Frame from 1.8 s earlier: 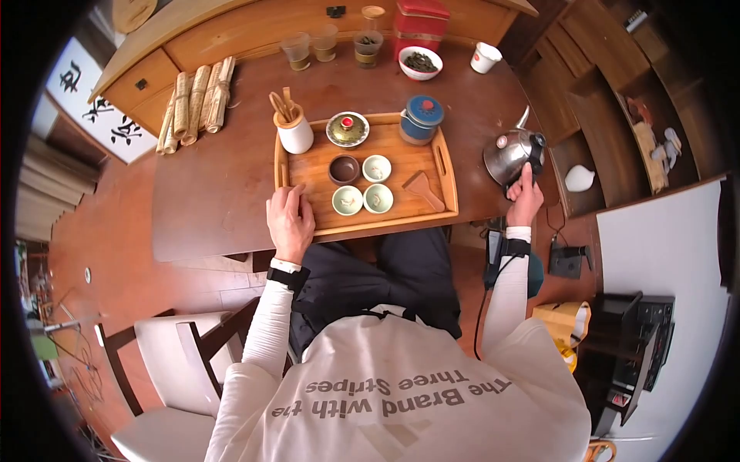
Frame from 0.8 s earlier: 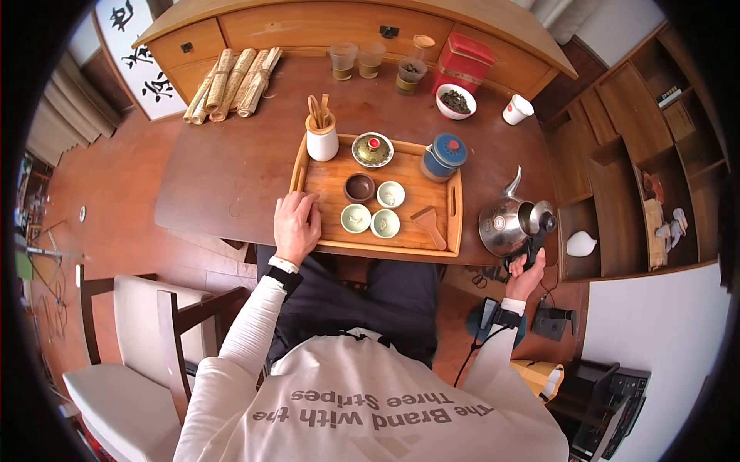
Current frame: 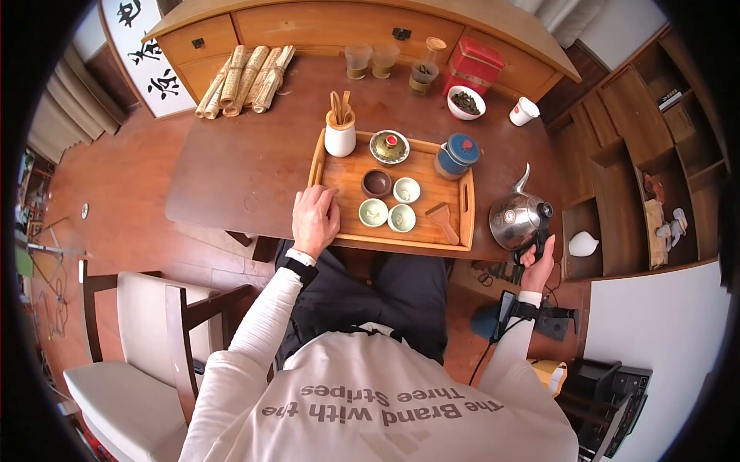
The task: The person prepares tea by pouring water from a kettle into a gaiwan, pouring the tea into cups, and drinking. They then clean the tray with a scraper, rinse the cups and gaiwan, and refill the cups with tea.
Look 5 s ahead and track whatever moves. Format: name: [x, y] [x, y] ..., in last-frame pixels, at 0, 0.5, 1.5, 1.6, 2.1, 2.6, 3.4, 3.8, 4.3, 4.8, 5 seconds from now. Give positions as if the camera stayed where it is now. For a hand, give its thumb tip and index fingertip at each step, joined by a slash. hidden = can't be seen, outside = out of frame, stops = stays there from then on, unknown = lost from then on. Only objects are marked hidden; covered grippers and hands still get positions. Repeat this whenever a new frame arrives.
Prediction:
stainless steel gooseneck kettle: [518, 221] [522, 219] [525, 221] [525, 220] [525, 221] [525, 220] [523, 221] [524, 221] [532, 216] [484, 208] [438, 231]
right hand: [552, 237]/[536, 238] [554, 236]/[540, 239] [557, 237]/[546, 238] [556, 237]/[544, 238] [555, 239]/[543, 240] [555, 239]/[541, 242] [557, 236]/[543, 239] [556, 237]/[542, 238] [576, 234]/[559, 235] [566, 231]/[532, 247] [504, 249]/[489, 256]

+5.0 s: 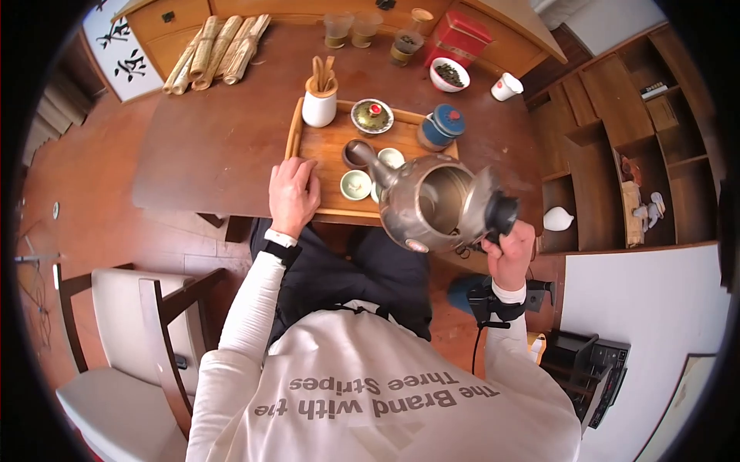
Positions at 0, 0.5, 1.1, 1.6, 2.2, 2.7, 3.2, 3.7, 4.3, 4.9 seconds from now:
stainless steel gooseneck kettle: [431, 204] [405, 217] [408, 210] [441, 183] [455, 186] [447, 193] [450, 183] [437, 154] [415, 142] [448, 141]
left hand: [312, 174]/[314, 164] [312, 176]/[315, 163] [313, 174]/[315, 164] [325, 175]/[323, 143] [445, 231]/[439, 158] [426, 243]/[422, 172] [427, 230]/[417, 160] [429, 226]/[399, 150] [421, 222]/[372, 149] [444, 218]/[403, 144]
right hand: [501, 223]/[485, 230] [454, 240]/[453, 239] [474, 224]/[455, 229] [502, 185]/[484, 203] [497, 157]/[494, 184] [477, 177]/[485, 202] [474, 162]/[488, 187] [445, 146]/[467, 154] [407, 144]/[437, 133] [440, 135]/[463, 125]

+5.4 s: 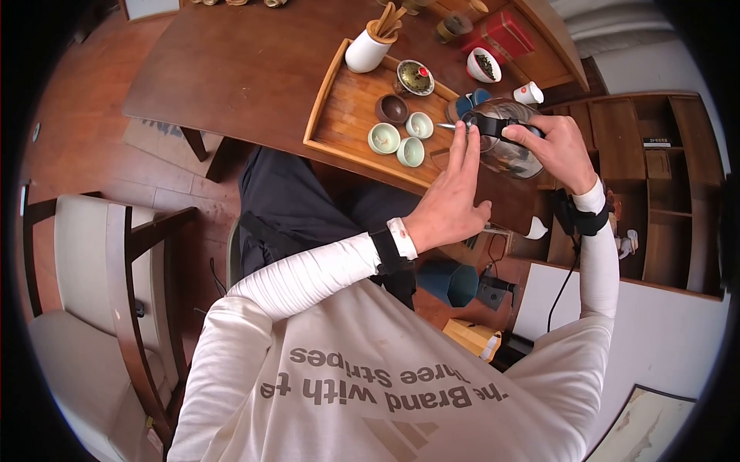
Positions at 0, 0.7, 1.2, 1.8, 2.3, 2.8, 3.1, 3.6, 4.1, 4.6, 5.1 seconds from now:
stainless steel gooseneck kettle: [506, 137] [501, 135] [491, 153] [490, 153] [489, 184] [522, 213] [521, 227] [510, 227] [511, 225] [512, 204] [503, 171]
left hand: [486, 203]/[468, 126] [475, 206]/[461, 129] [467, 242]/[448, 161] [464, 247]/[446, 167] [442, 198]/[444, 146] [446, 187]/[452, 178] [434, 165]/[438, 145] [418, 164]/[427, 126] [460, 180]/[468, 143] [493, 237]/[514, 182] [476, 237]/[468, 162]
right hand: [505, 130]/[520, 131] [496, 135]/[520, 135] [488, 166]/[517, 162] [486, 179]/[525, 170] [540, 191]/[531, 204] [565, 252]/[547, 244] [556, 265]/[539, 260] [547, 263]/[528, 258] [551, 259]/[532, 256] [536, 209]/[534, 221] [511, 181]/[528, 187]

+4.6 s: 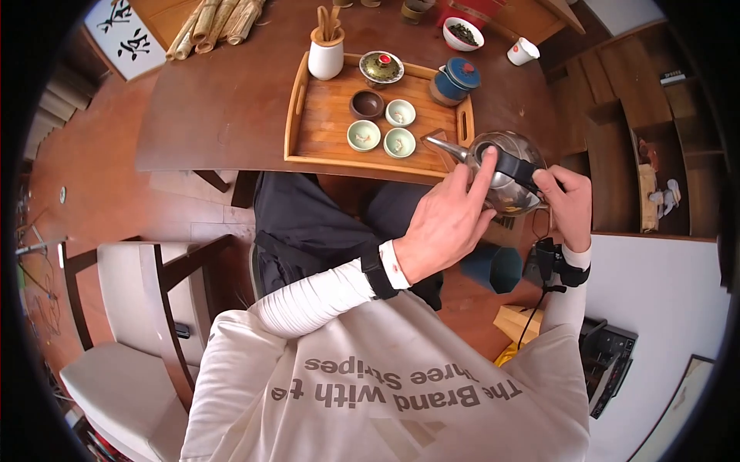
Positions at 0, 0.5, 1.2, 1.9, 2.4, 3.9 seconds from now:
stainless steel gooseneck kettle: [505, 172] [468, 138] [464, 134] [450, 130] [418, 111] [407, 120]
left hand: [487, 215]/[490, 146] [465, 218]/[430, 138] [452, 214]/[421, 141] [449, 226]/[410, 151] [419, 208]/[375, 131] [412, 197]/[361, 129]
right hand: [534, 172]/[538, 188] [481, 146]/[510, 148] [485, 132]/[509, 137] [461, 138]/[491, 132] [425, 111]/[463, 109] [407, 105]/[454, 110]

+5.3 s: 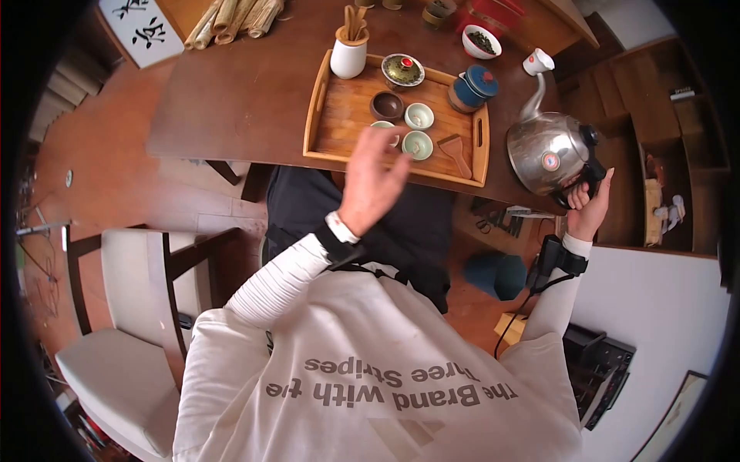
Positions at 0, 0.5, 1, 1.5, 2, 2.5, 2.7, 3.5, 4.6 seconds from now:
stainless steel gooseneck kettle: [549, 152] [542, 156] [533, 155] stops
bamboo tea tongs: [349, 22] [349, 22] [349, 22] [350, 19] outside [417, 157] [415, 207] [414, 189] [418, 210]
left hand: [409, 162]/[405, 130] [386, 156]/[373, 125] [338, 101]/[325, 89] [355, 23]/[340, 21] outside [421, 141]/[416, 152] [419, 179]/[418, 186] [404, 173]/[415, 176] [415, 180]/[414, 192]
right hand: [612, 169]/[587, 181] [572, 183]/[557, 182] [565, 195]/[553, 187] [531, 241]/[517, 237] [534, 222]/[523, 221] [410, 191]/[421, 164] [412, 208]/[392, 215] [429, 201]/[407, 197] [427, 217]/[410, 223]

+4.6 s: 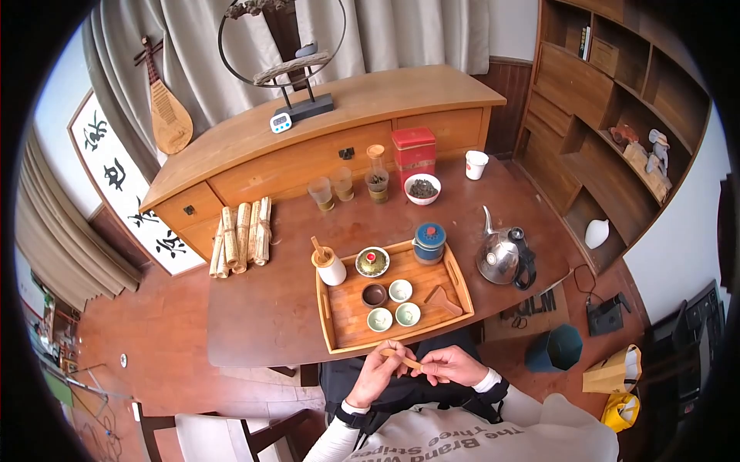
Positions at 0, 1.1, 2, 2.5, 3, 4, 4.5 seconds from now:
bamboo tea tongs: [414, 365] [416, 362] [426, 318] [426, 318] [425, 317] [430, 307] [446, 301]
pale green teacup: [407, 314] [407, 314] [407, 314] [407, 314] [408, 311] [410, 297] [435, 275]
left hand: [400, 349]/[406, 355] [408, 354]/[411, 347] [347, 311]/[346, 308] stops
right hand: [422, 367]/[415, 375] [426, 366]/[424, 369] [442, 319]/[445, 315] [442, 315]/[433, 312] [446, 317]/[435, 311] [444, 312]/[440, 305] [458, 309]/[445, 301]

